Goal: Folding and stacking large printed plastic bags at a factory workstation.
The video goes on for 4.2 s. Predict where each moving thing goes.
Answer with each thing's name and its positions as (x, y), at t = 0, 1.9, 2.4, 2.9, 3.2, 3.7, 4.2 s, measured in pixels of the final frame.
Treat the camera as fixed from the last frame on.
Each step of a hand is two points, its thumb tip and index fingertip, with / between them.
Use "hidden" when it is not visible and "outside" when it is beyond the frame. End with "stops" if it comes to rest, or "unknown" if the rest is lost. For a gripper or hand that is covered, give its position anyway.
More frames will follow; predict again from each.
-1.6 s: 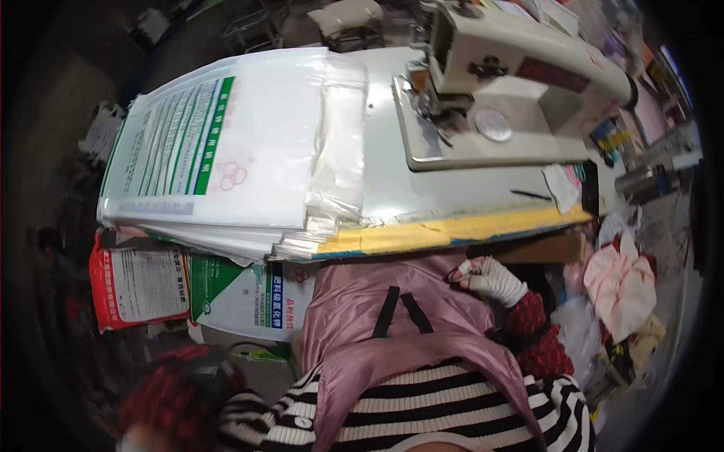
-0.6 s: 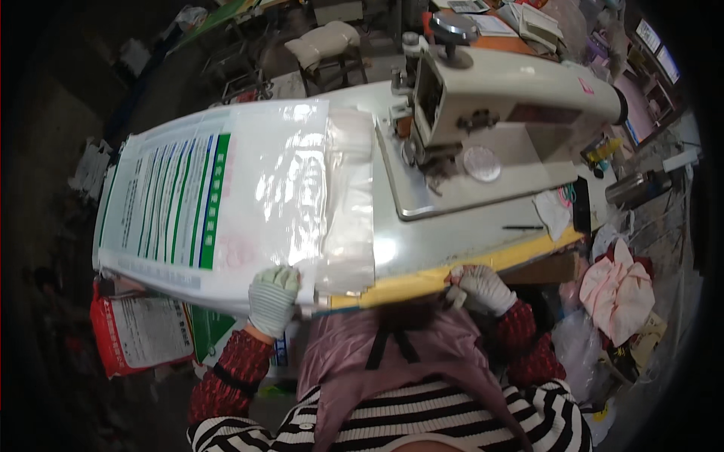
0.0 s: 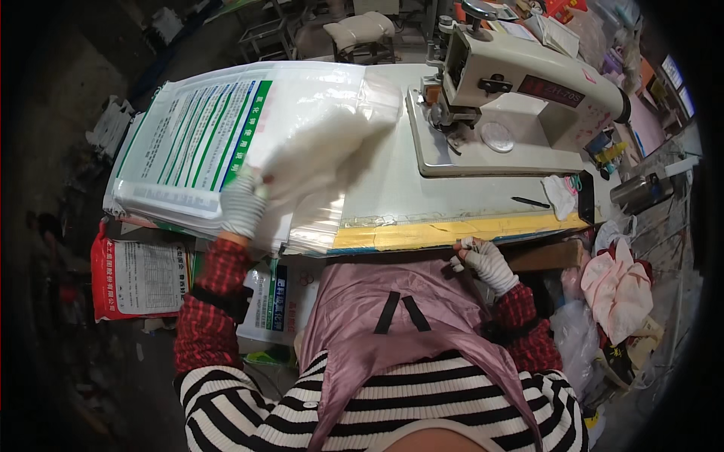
stack of white printed plastic bags: (249, 160) (224, 171) (225, 154) (196, 147) (157, 175) (184, 166) (202, 155)
white printed bag with clear liner: (255, 141) (227, 144) (223, 135) (196, 129) hidden hidden hidden
left hand: (266, 193)/(263, 171) (290, 231)/(279, 193) (262, 214)/(237, 181) (219, 175)/(206, 155) (227, 242)/(225, 237) (251, 220)/(230, 185) (262, 230)/(246, 193)
right hand: (463, 252)/(459, 248) (343, 152)/(329, 152) (324, 134)/(324, 133) (307, 55)/(298, 59) (192, 153)/(190, 122) (244, 190)/(236, 164) (247, 182)/(247, 146)

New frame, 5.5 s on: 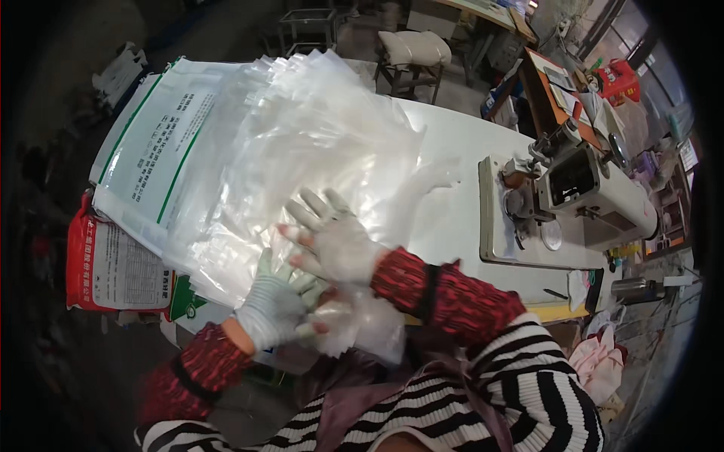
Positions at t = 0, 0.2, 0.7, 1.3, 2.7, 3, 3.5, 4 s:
stack of white printed plastic bags: (266, 181) (252, 189) (247, 189) (239, 191) (234, 196) (232, 194) (226, 191) (226, 191)
left hand: (299, 319)/(314, 285) (292, 287)/(297, 251) (310, 292)/(308, 258) (304, 313)/(307, 290) (272, 270)/(264, 242) (268, 269)/(263, 244) (246, 244)/(232, 222) (262, 245)/(253, 230)
right hand: (297, 251)/(290, 215) (311, 205)/(314, 165) (271, 211)/(275, 175) (294, 246)/(288, 208) (281, 214)/(277, 177) (273, 224)/(267, 194) (264, 206)/(264, 181) (230, 214)/(234, 193)

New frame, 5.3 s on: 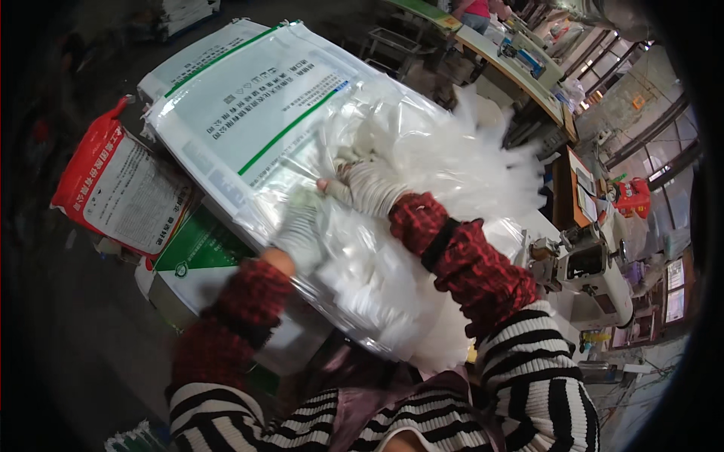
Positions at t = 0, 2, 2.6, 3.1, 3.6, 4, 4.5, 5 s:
stack of white printed plastic bags: (328, 175) (387, 222) (433, 244) (404, 223) (403, 193) (399, 214) stops
white printed bag with clear liner: hidden hidden (516, 288) (427, 221) (422, 187) (459, 208) (440, 230) (470, 251)
left hand: (348, 229)/(346, 211) (332, 180)/(311, 145) (466, 386)/(479, 334) (326, 268)/(315, 270) (314, 246)/(283, 223) (419, 269)/(436, 241) (378, 318)/(397, 302) (466, 303)/(465, 293)
right hand: (349, 189)/(359, 173) (484, 303)/(490, 288) (533, 324)/(522, 315) (448, 308)/(440, 306) (438, 279)/(435, 276) (490, 310)/(475, 311) (505, 342)/(498, 344) (494, 342)/(487, 351)

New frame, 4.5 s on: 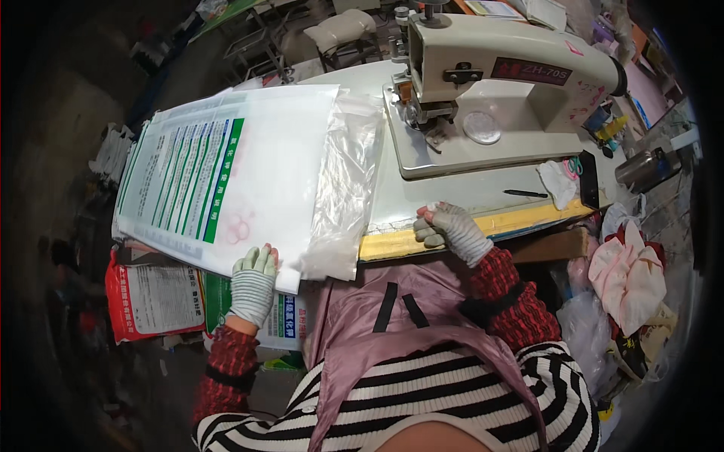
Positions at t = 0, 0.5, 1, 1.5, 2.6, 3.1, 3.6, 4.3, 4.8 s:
white printed bag with clear liner: (240, 181) (243, 181) (242, 174) (236, 177) (224, 189) (197, 195) (195, 228) (185, 264) (192, 257)
left hand: (273, 270)/(272, 249) (346, 204)/(334, 197) (313, 189)/(320, 196) (250, 181)/(253, 196) (197, 261)/(201, 261) (208, 301)/(208, 299) (300, 256)/(296, 241) (183, 344)/(168, 330) (170, 345)/(162, 338)
right hand: (425, 210)/(426, 216) (408, 220)/(413, 233) (339, 195)/(344, 202) (366, 222)/(368, 215) (304, 219)/(304, 219) (282, 74)/(280, 67) (313, 171)/(307, 170) (359, 238)/(338, 231) (364, 244)/(347, 244)

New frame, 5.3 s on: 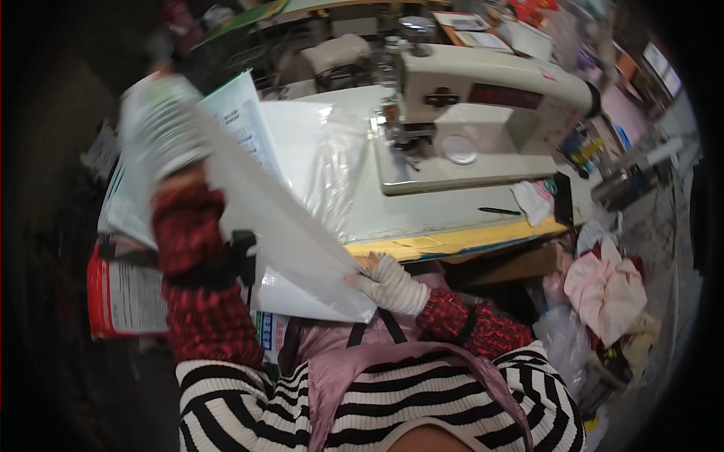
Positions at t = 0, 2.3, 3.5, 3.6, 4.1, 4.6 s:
white printed bag with clear liner: (249, 198) (295, 154) (312, 153) (335, 120) (333, 128) (341, 125)
left hand: (175, 88)/(176, 92) (405, 272)/(406, 262) (415, 277)/(404, 279) (412, 270)/(403, 270) (415, 234)/(410, 226) (401, 241)/(432, 244)
right hand: (356, 279)/(349, 268) (396, 207)/(399, 187) (398, 217)/(404, 184) (400, 194)/(403, 173) (399, 200)/(409, 169) (394, 228)/(400, 198)

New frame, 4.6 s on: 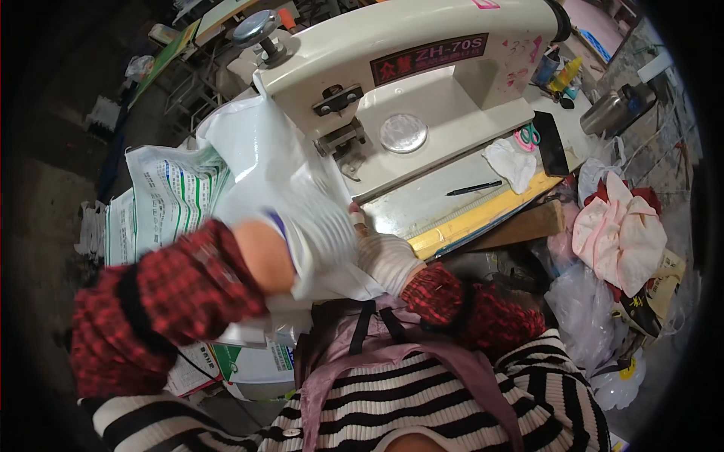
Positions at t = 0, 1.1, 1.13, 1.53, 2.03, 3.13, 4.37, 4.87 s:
white printed bag with clear liner: (243, 181) (231, 215) (231, 214) (231, 209) (237, 211) (207, 167) (156, 240) (173, 276)
left hand: (325, 324)/(368, 307) (335, 248)/(333, 216) (337, 251)/(336, 220) (333, 226)/(326, 194) (355, 236)/(356, 232) (342, 205)/(338, 205) (90, 242)/(88, 242) (155, 330)/(167, 311)
right hand: (356, 248)/(354, 211) (362, 274)/(351, 266) (362, 275)/(351, 266) (365, 278)/(357, 270) (371, 240)/(358, 235) (347, 219)/(359, 226) (326, 227)/(316, 207) (310, 370)/(313, 352)

